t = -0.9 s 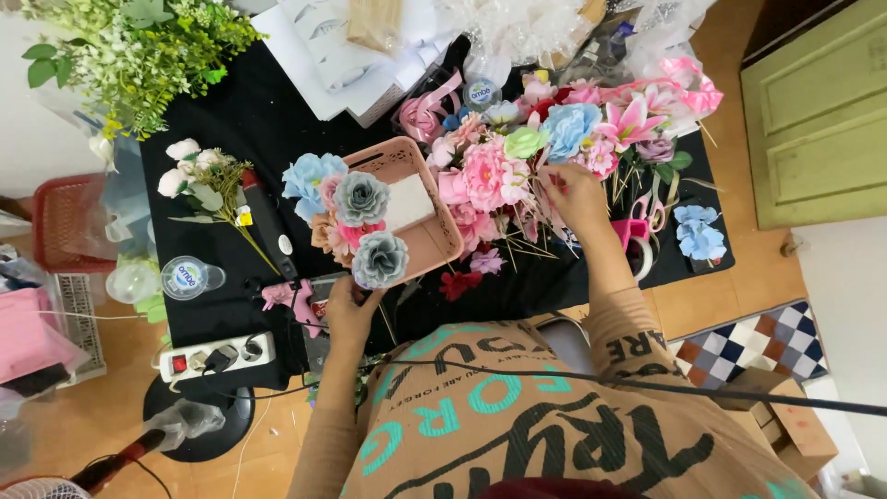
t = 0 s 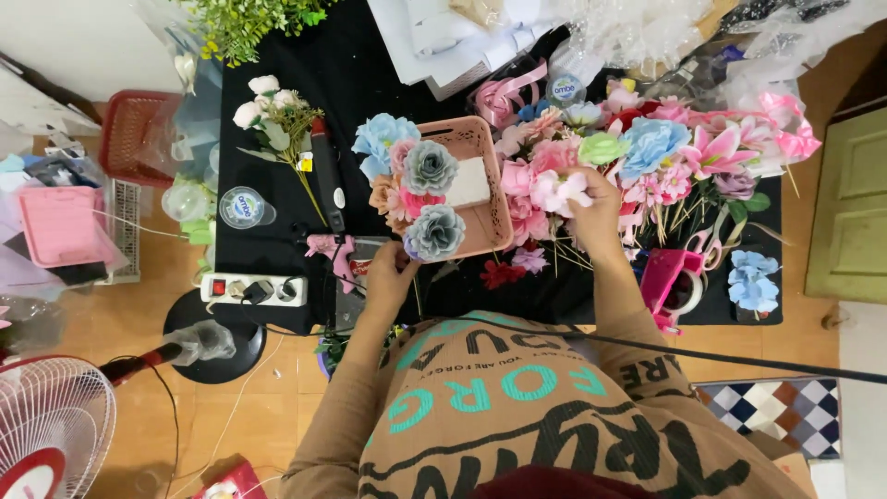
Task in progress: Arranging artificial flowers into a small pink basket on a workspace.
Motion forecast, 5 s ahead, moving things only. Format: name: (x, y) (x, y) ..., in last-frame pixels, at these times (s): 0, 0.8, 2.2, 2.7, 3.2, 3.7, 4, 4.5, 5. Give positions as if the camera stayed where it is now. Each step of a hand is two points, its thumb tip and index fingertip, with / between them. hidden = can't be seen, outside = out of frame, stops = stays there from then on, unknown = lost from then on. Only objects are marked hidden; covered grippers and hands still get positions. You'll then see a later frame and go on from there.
pale pink orchid flower: (561, 191) (511, 129) (513, 128) (507, 129) (510, 128) (514, 144) stops
small pink blossom sprig: (663, 187) (663, 187) (663, 187) (663, 187) (663, 187) (663, 187) (663, 187) (667, 176) (776, 173)
right hand: (559, 191)/(560, 171) (488, 149)/(496, 151) (490, 145)/(496, 150) (489, 149)/(493, 152) (485, 151)/(498, 150) (614, 200)/(614, 195) (666, 214)/(672, 205) (643, 200)/(651, 195) (741, 191)/(740, 187)

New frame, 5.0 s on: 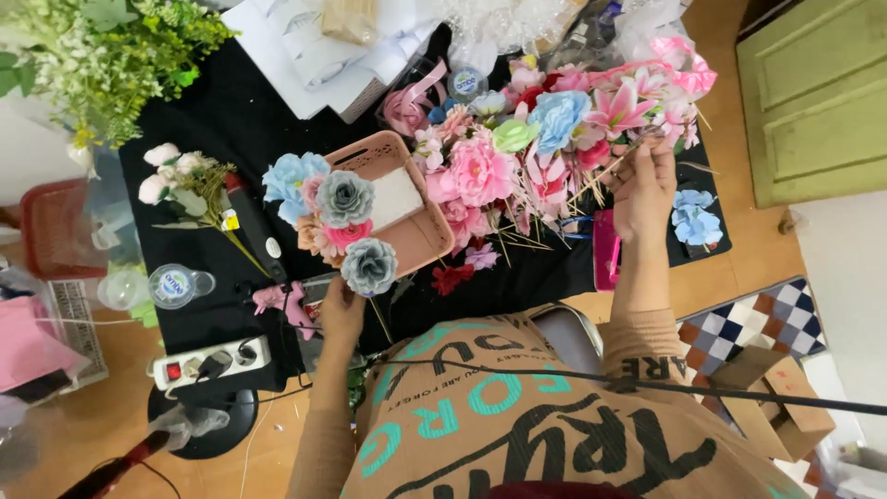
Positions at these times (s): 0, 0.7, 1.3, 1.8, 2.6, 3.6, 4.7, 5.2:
small pink blossom sprig: (672, 122) (466, 168) (427, 159) (410, 225) (404, 238) (370, 256) (346, 255) (342, 252)
grey-blue artificial rose: (369, 266) (369, 266) (369, 266) (369, 266) (364, 284) (370, 290) (378, 283) (376, 280)
left hand: (364, 287)/(354, 281) (362, 288)/(339, 272) (362, 292)/(340, 272) (302, 274)/(293, 257) (378, 282)/(352, 250) (389, 295)/(346, 269) (393, 286)/(365, 262) (390, 288)/(357, 262)
right hand: (644, 147)/(643, 143) (436, 181)/(444, 159) (405, 187)/(401, 163) (397, 226)/(397, 210) (384, 240)/(386, 227) (362, 247)/(370, 244) (349, 253)/(361, 245) (350, 252)/(362, 242)

